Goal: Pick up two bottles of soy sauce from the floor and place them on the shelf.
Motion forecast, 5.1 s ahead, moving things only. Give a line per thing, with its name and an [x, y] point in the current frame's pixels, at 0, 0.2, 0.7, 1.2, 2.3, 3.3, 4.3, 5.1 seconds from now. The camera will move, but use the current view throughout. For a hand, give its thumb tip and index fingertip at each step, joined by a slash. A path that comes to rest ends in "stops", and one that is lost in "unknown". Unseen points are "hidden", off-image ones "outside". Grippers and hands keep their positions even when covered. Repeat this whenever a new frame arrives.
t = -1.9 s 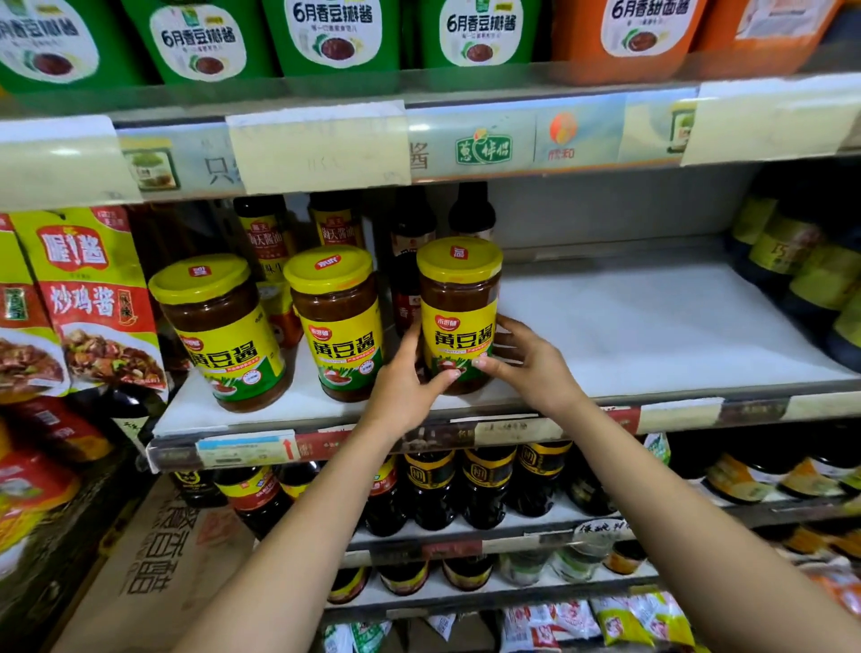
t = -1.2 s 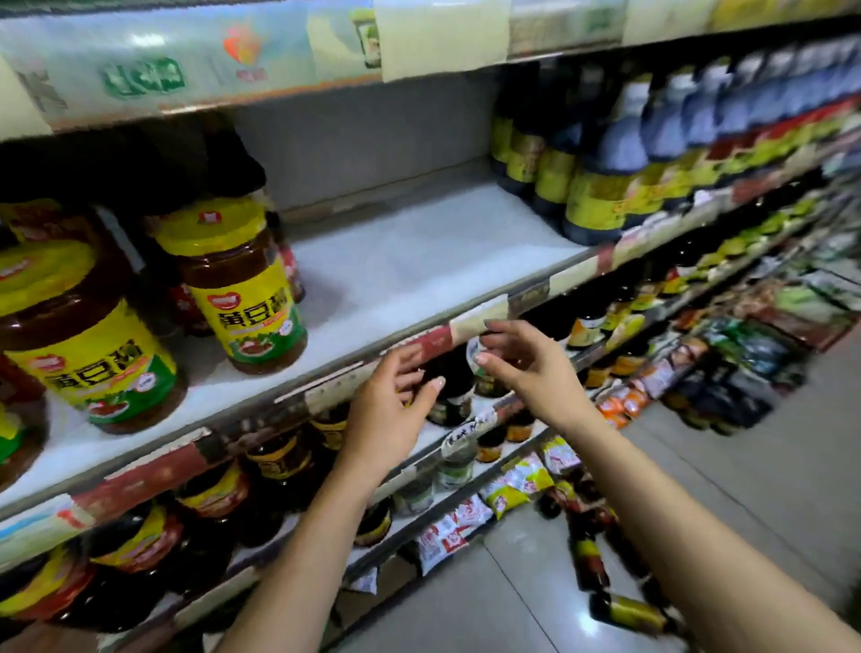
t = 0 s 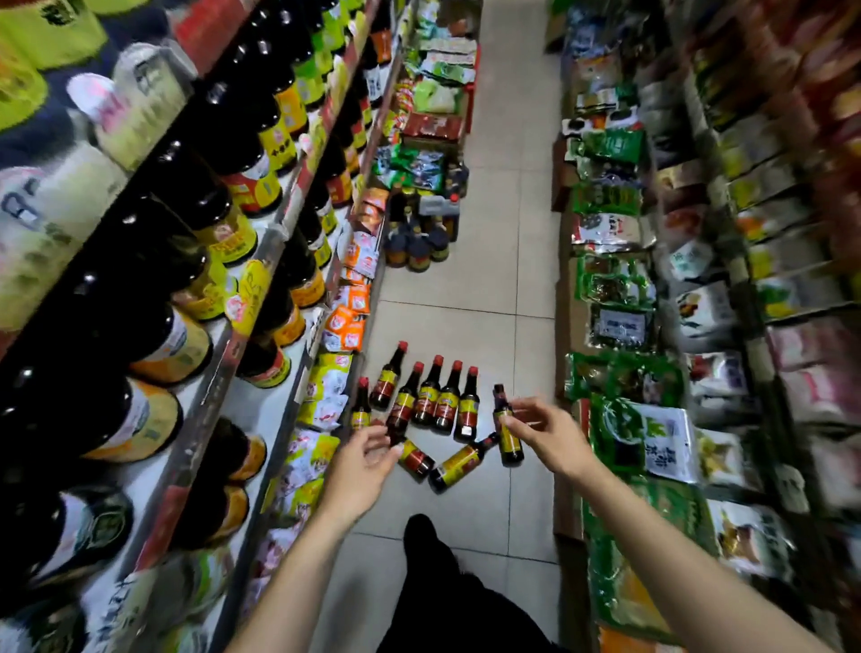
black-capped soy sauce bottle with yellow label: [460, 463] [460, 463] [460, 463] [467, 458] [454, 472] [427, 391] [306, 327] [177, 539]
black-capped soy sauce bottle with yellow label: [507, 428] [507, 428] [507, 428] [507, 428] [510, 441] [559, 389] [538, 317] [399, 344]
left hand: [399, 451]/[392, 434] [404, 444]/[400, 432] [448, 426]/[447, 418] [470, 462]/[463, 452] [468, 467]/[459, 444] [457, 386]/[432, 358] [339, 323]/[279, 292] [212, 543]/[95, 548]
right hand: [501, 417]/[505, 406] [517, 421]/[520, 414] [522, 430]/[527, 426] [509, 444]/[519, 439] [499, 440]/[513, 434] [540, 386]/[561, 378] [511, 324]/[534, 299] [376, 370]/[379, 340]

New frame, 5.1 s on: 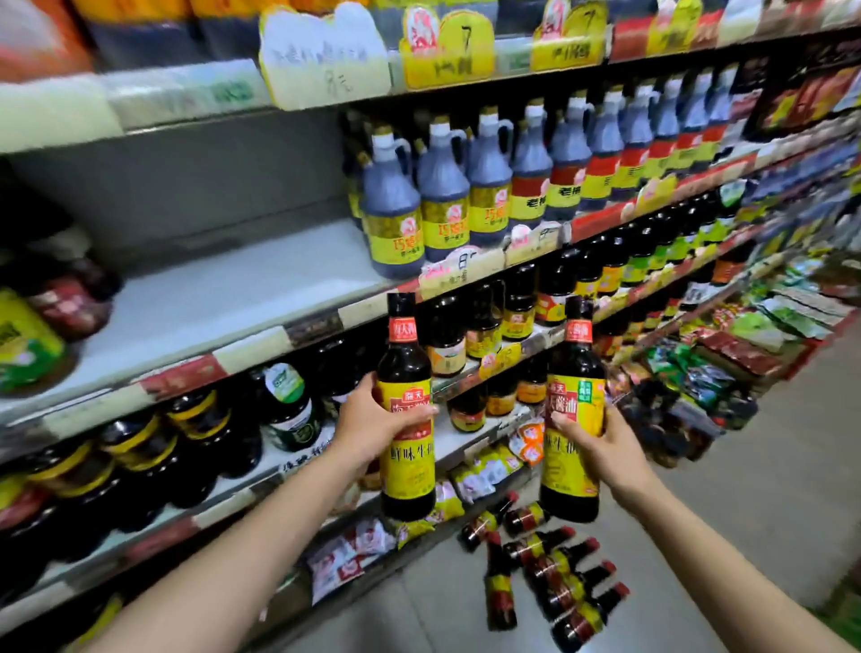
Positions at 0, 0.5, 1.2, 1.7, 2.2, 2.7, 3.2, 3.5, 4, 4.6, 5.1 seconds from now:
black-capped soy sauce bottle with yellow label: [406, 415] [211, 403] [141, 275] [130, 232] [129, 236] [137, 247] [140, 248] [145, 248] [146, 248] [142, 243] [145, 228]
black-capped soy sauce bottle with yellow label: [574, 417] [377, 375] [265, 251] [230, 216] [232, 222] [235, 224] [232, 225] [229, 228] [227, 227] [220, 224] [216, 211]
left hand: [437, 410]/[405, 378] [261, 389]/[230, 374] [170, 257]/[141, 250] [170, 236]/[126, 216] [172, 254]/[126, 224] [194, 314]/[130, 267] [192, 315]/[156, 279] [189, 317]/[159, 280] [195, 316]/[160, 281] [190, 307]/[159, 274] [187, 285]/[158, 258]
right hand: [551, 419]/[565, 408] [355, 372]/[373, 365] [257, 250]/[264, 253] [220, 235]/[232, 210] [233, 258]/[240, 218] [236, 282]/[273, 222] [241, 289]/[258, 243] [250, 291]/[248, 247] [237, 293]/[257, 244] [233, 288]/[247, 240] [227, 270]/[244, 234]

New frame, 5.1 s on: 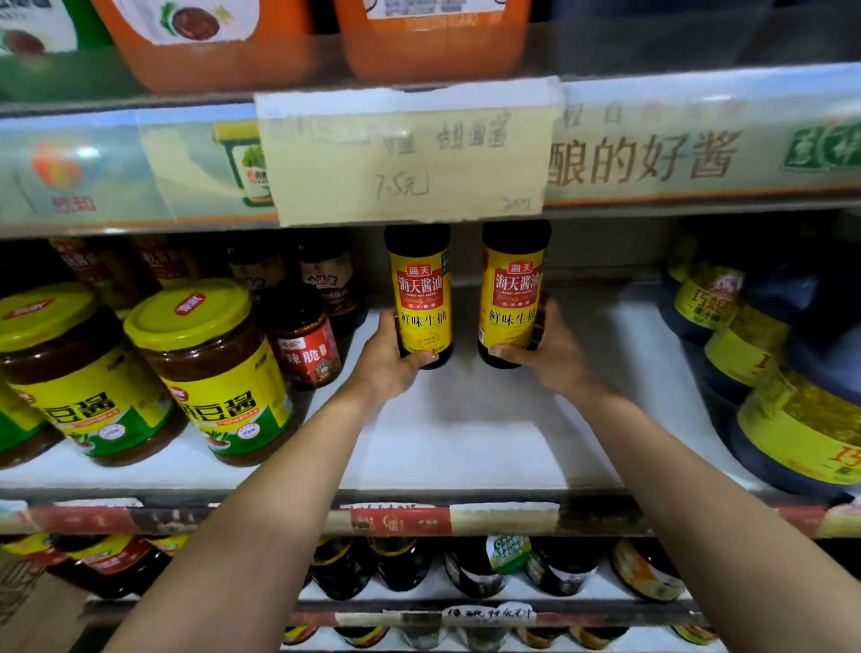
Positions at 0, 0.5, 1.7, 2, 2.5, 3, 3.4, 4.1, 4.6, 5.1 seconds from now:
black-capped soy sauce bottle with yellow label: [421, 280] [426, 264] stops
left hand: [434, 353]/[413, 308] [442, 325]/[419, 291] [435, 331]/[419, 313] [452, 364]/[433, 330] [688, 473]/[656, 404] outside outside outside outside outside
right hand: [488, 352]/[520, 303] [496, 322]/[523, 274] [499, 322]/[537, 285] [542, 358]/[577, 328] [775, 517]/[833, 471] outside outside outside outside outside

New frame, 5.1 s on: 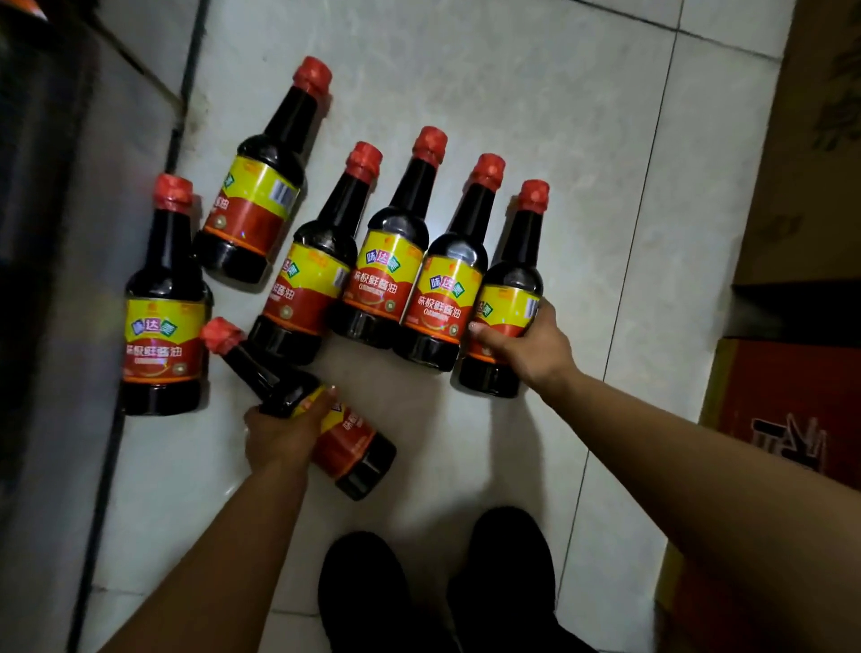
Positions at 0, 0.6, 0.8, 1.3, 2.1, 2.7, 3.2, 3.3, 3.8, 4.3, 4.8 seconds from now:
red-capped soy sauce bottle: [312, 415] [290, 413] [247, 411] hidden hidden hidden hidden hidden hidden hidden hidden
red-capped soy sauce bottle: [507, 299] [544, 306] [570, 292] outside hidden hidden hidden hidden hidden hidden hidden
left hand: [341, 386]/[276, 398] [310, 392]/[259, 388] [278, 389]/[199, 372] unknown
right hand: [473, 325]/[521, 300] [508, 345]/[555, 321] [519, 339]/[577, 313] outside unknown

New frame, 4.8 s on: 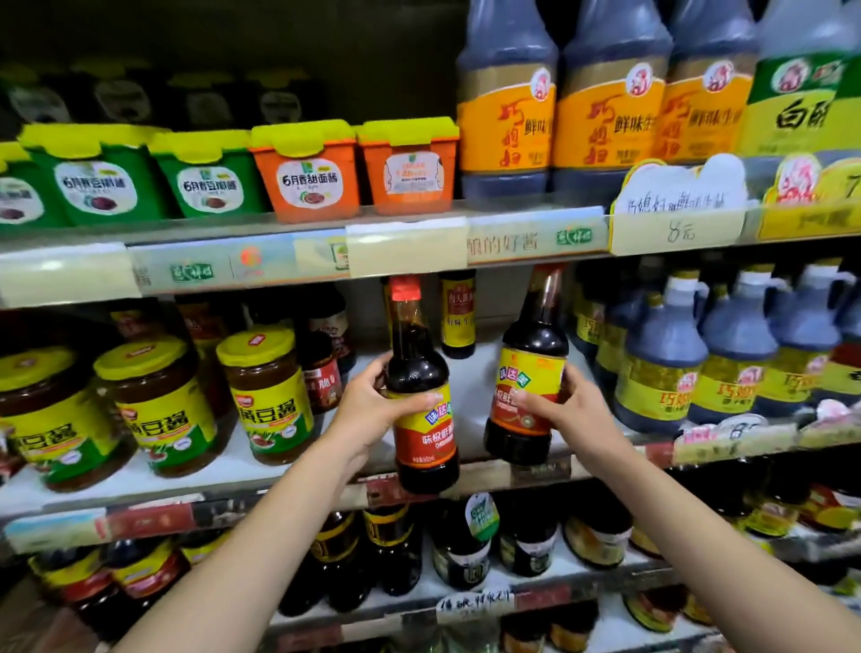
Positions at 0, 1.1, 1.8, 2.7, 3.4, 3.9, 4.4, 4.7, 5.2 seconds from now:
red-capped soy sauce bottle: [420, 394] [428, 356] [427, 356] [428, 356] [429, 354] [428, 356] [429, 348] stops
red-capped soy sauce bottle: [529, 370] [507, 349] [505, 348] [502, 349] [502, 348] [503, 350] [510, 332] [514, 321] [519, 300]
left hand: [434, 401]/[413, 356] [433, 379]/[415, 332] [445, 410]/[415, 373] [455, 417]/[424, 376] [447, 417]/[425, 376] [449, 418]/[424, 378] [453, 418]/[424, 374] [447, 418]/[428, 374] [442, 416]/[426, 370]
right hand: [512, 399]/[528, 370] [495, 389]/[512, 348] [489, 398]/[523, 358] [491, 404]/[513, 362] [492, 408]/[511, 357] [494, 408]/[515, 361] [502, 394]/[522, 347] [503, 379]/[524, 340] [508, 356]/[536, 318]

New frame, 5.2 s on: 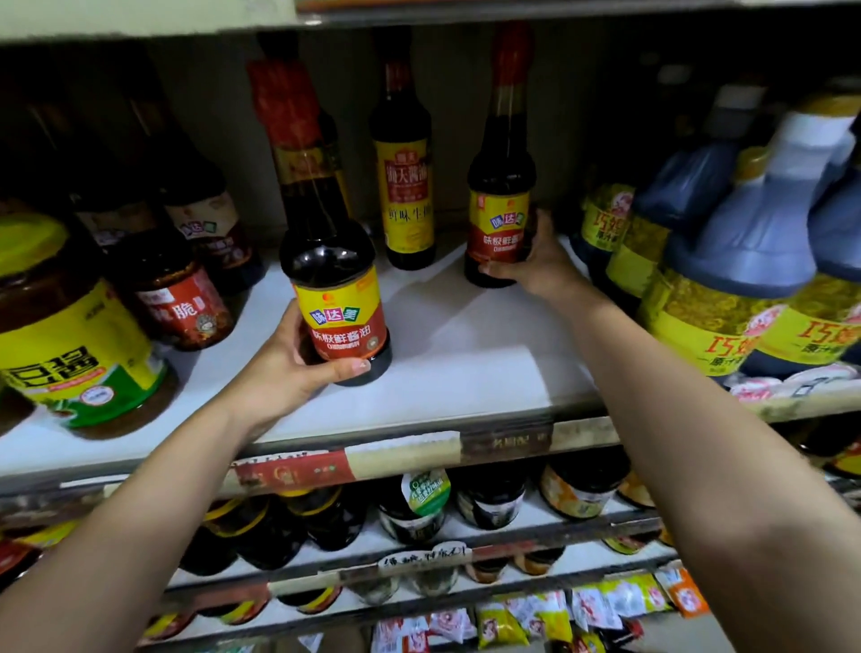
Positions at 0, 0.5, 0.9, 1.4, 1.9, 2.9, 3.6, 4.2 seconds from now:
red-capped soy sauce bottle: [330, 256] [332, 256] [331, 254] [330, 257] [309, 230] [291, 234] hidden hidden
left hand: [365, 364]/[342, 291] [373, 367]/[348, 295] [371, 366]/[347, 300] [356, 362]/[334, 306] [333, 327]/[313, 281] [303, 325]/[296, 294] outside outside
right hand: [478, 268]/[524, 211] [484, 247]/[520, 205] [493, 239]/[540, 202] [338, 339]/[360, 275] [317, 301]/[342, 248] [380, 292]/[403, 261] outside outside

